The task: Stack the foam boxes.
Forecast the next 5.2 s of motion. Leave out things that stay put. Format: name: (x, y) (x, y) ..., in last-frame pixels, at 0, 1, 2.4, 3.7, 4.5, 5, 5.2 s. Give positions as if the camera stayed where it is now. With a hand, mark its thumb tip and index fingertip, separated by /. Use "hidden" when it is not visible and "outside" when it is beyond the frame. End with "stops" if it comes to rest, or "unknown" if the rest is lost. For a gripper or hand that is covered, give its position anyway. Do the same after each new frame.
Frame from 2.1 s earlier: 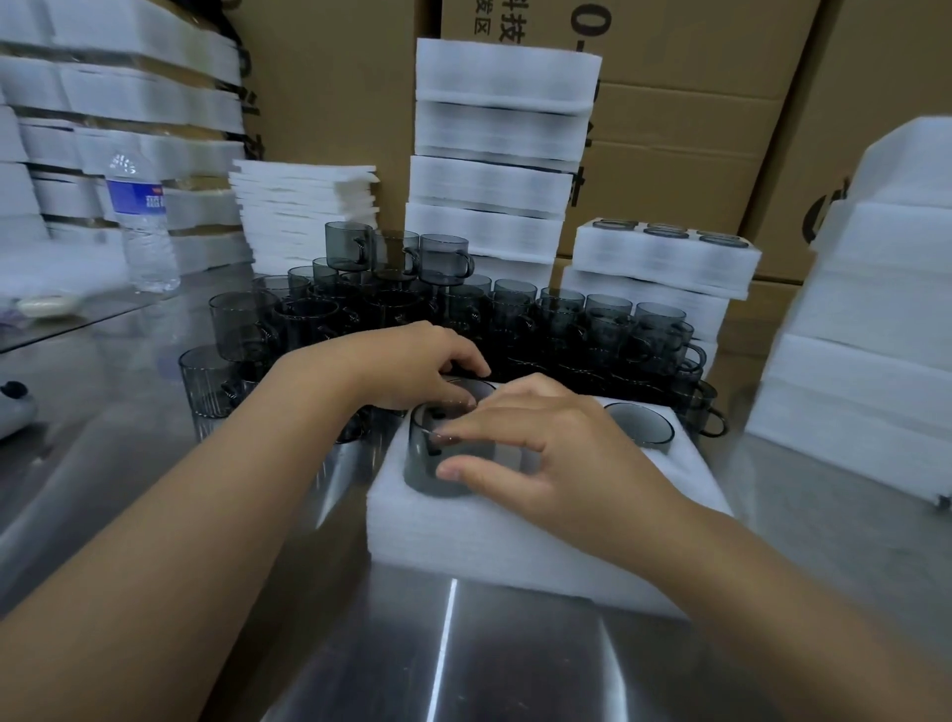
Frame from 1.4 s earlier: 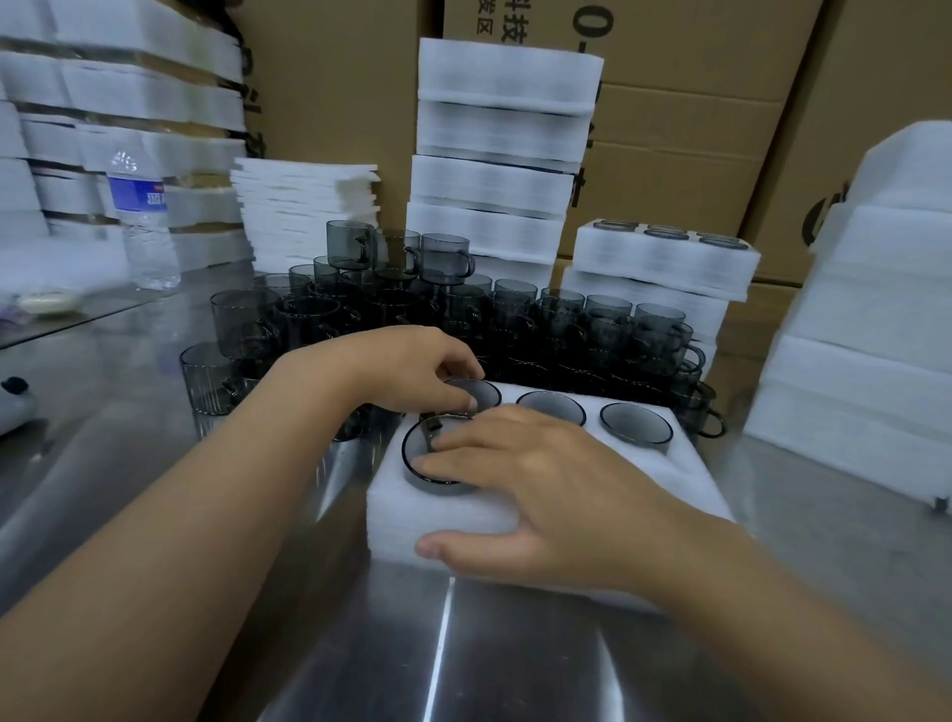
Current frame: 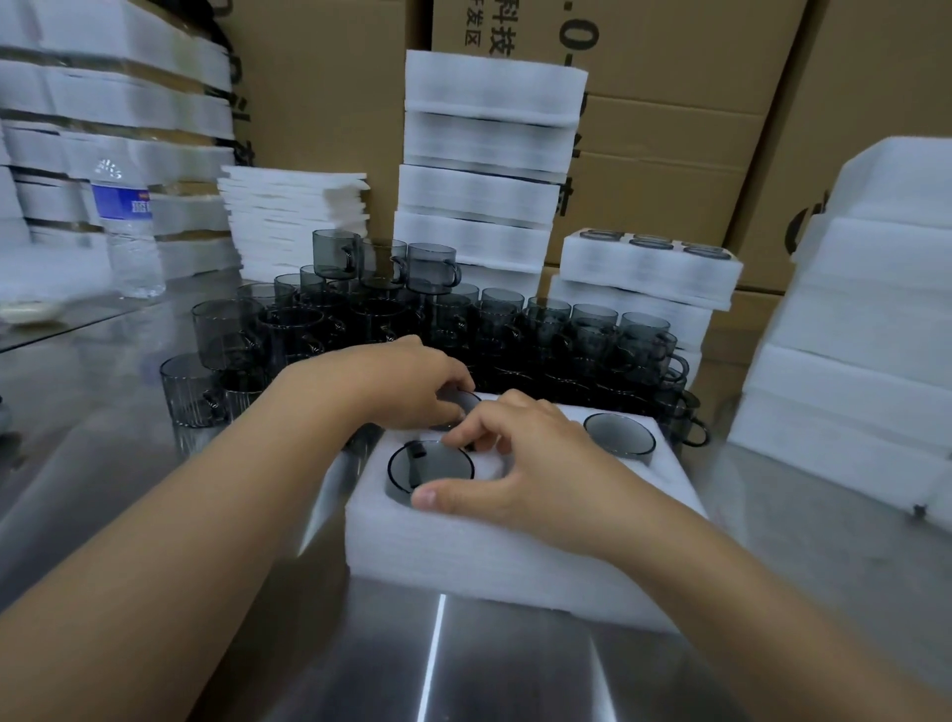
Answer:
smoky glass cup: (431, 268) (465, 259) (554, 345) (564, 355) (558, 354) (555, 359) (554, 361)
left hand: (469, 406)/(481, 390) (469, 261)/(465, 236) (546, 365)/(548, 351) (566, 406)/(552, 305) (570, 405)/(561, 323) stops
right hand: (402, 501)/(428, 445) (417, 500)/(443, 445) (585, 308)/(553, 332) (583, 340)/(566, 336) (580, 332)/(562, 343) (573, 335)/(539, 338) (569, 337)/(536, 339)

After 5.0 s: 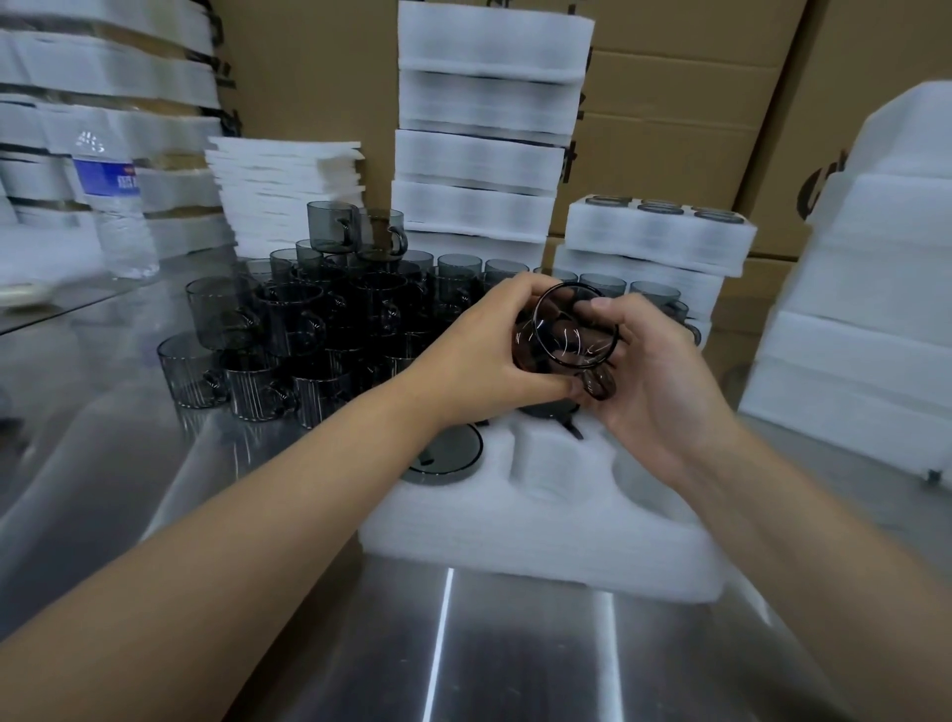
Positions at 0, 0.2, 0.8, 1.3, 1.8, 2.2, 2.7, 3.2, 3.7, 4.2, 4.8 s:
smoky glass cup: (565, 330) (564, 332) (567, 332) (564, 332) (564, 332) (563, 331) (564, 333) (563, 332) (562, 333) (558, 316) (579, 300)
left hand: (577, 383)/(574, 296) (577, 385)/(574, 299) (575, 384)/(579, 295) (580, 387)/(579, 298) (578, 387)/(574, 302) (578, 388)/(573, 305) (579, 389)/(579, 299) (578, 388)/(575, 297) (578, 387)/(579, 295) (578, 375)/(553, 289) (575, 350)/(560, 274)
right hand: (583, 304)/(548, 309) (579, 307)/(545, 311) (581, 304)/(547, 306) (577, 308)/(541, 308) (573, 312)/(541, 309) (572, 314)/(542, 311) (575, 312)/(543, 310) (578, 311)/(545, 311) (579, 310)/(550, 310) (549, 314)/(547, 300) (561, 322)/(601, 243)

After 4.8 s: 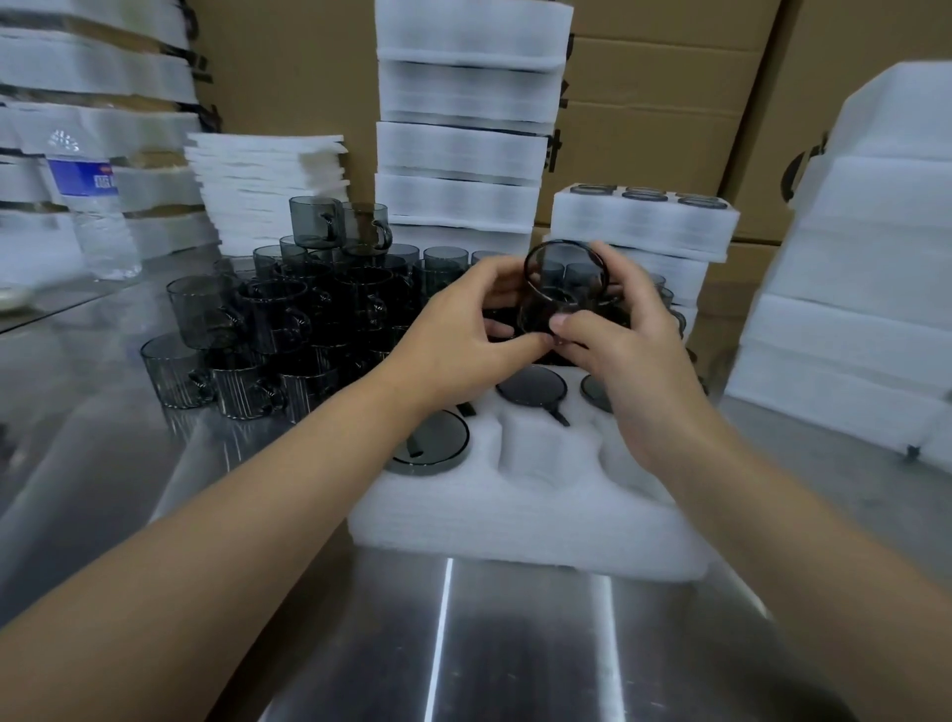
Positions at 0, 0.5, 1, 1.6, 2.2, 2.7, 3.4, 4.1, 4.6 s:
smoky glass cup: (562, 289) (562, 330) (558, 427) (544, 429) (539, 436) (537, 441) (534, 450) stops
left hand: (560, 339)/(543, 264) (475, 299)/(510, 251) (487, 292)/(513, 244) (493, 292)/(507, 239) (501, 292)/(514, 246) (513, 297)/(522, 257) (510, 309)/(541, 288) (514, 330)/(544, 324) (516, 327)/(541, 323)
right hand: (545, 312)/(583, 232) (513, 364)/(539, 288) (561, 477)/(498, 392) (541, 501)/(475, 396) (525, 441)/(469, 386) (510, 451)/(465, 401) (516, 480)/(474, 423) (510, 466)/(467, 413) (513, 472)/(476, 419)

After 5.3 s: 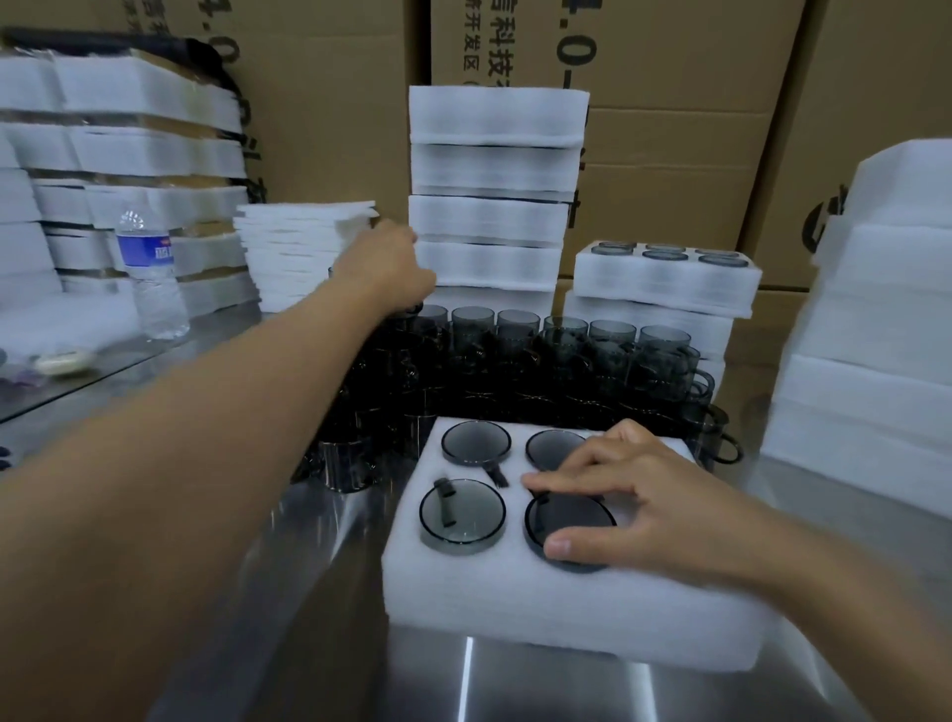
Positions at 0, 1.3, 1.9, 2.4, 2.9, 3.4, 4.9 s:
smoky glass cup: (399, 290) (630, 323) (610, 349) (618, 363) (615, 387) (624, 383) (622, 421)
left hand: (424, 272)/(409, 241) (620, 354)/(615, 347) (595, 381)/(594, 374) (600, 393)/(596, 381) (610, 424)/(608, 368) (612, 426)/(620, 335) (631, 473)/(621, 395)
right hand: (554, 559)/(507, 488) (553, 540)/(504, 479) (545, 526)/(517, 484) (640, 368)/(650, 366) (635, 381)/(652, 365) (644, 384)/(643, 361) (653, 381)/(631, 338)

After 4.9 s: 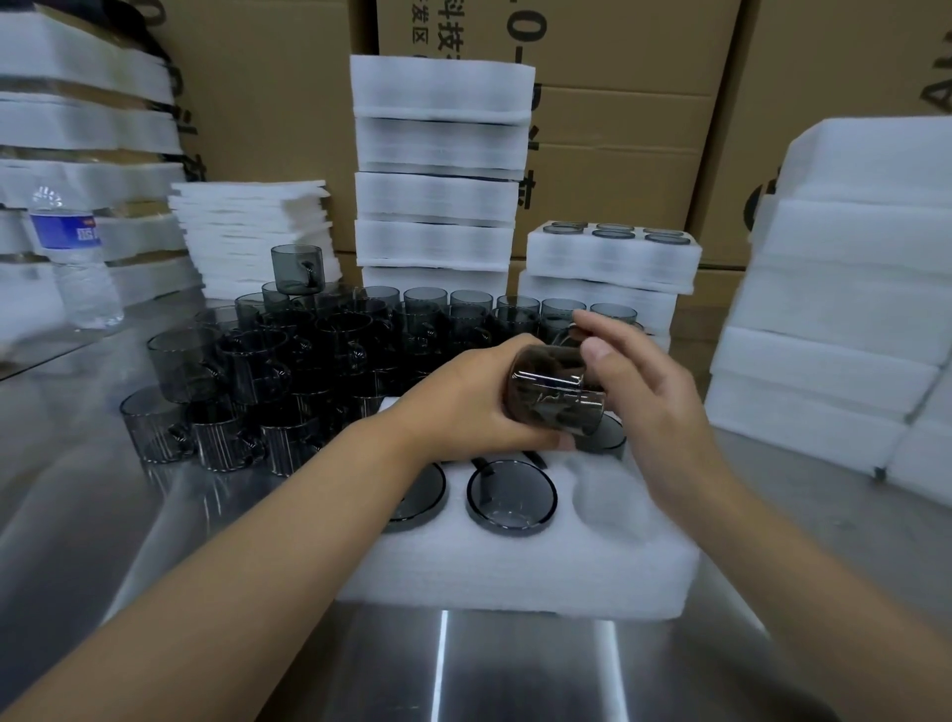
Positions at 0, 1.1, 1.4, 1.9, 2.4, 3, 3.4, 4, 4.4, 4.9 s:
smoky glass cup: (555, 390) (575, 375) (608, 396) (635, 477) (636, 488) (625, 496) (618, 508) (612, 512) (629, 501) (629, 501)
left hand: (572, 442)/(564, 368) (534, 406)/(559, 363) (525, 389)/(554, 386) (525, 387)/(554, 378) (525, 387)/(554, 388) (546, 414)/(561, 399) (544, 419)/(559, 403) (535, 416)/(557, 408) (511, 389)/(521, 397) outside/(451, 580)
right hand: (586, 351)/(569, 310) (528, 402)/(567, 328) (567, 417)/(573, 344) (629, 528)/(563, 436) (625, 533)/(540, 431) (551, 400)/(520, 396) (544, 416)/(537, 386) (540, 430)/(537, 396) (545, 420)/(545, 411) (629, 652)/(662, 575)

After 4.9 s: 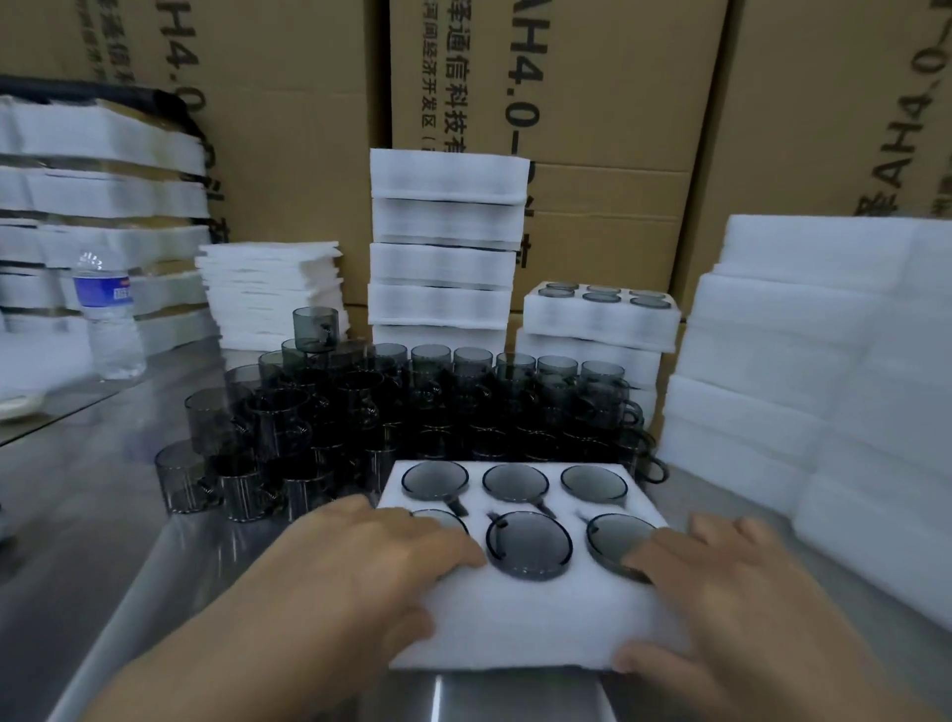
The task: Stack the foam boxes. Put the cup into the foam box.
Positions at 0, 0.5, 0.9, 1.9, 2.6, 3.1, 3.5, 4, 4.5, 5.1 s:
white foam box with cup slots: (528, 563) (581, 238) (598, 213) (610, 270) stops
white foam box with cup slots: (815, 252) (815, 252) (815, 252) (815, 252) (752, 156) (542, 535) (516, 569) (520, 569) (503, 566) (503, 566)
left hand: outside/(460, 620) (514, 268)/(536, 224) (543, 230)/(563, 201) (525, 301)/(573, 264) (450, 219)/(476, 187) (433, 387)/(445, 363) (447, 482)/(486, 462) (449, 477)/(499, 460) (428, 346)/(448, 346) (339, 335)/(325, 312)
right hand: (617, 689)/(647, 617) (638, 239)/(633, 182) (644, 195)/(649, 160) (659, 203)/(663, 169) (771, 206)/(756, 176) (756, 580)/(668, 565) (715, 577)/(602, 575) (531, 428)/(496, 436) (481, 500)/(496, 504) (480, 495)/(498, 505)

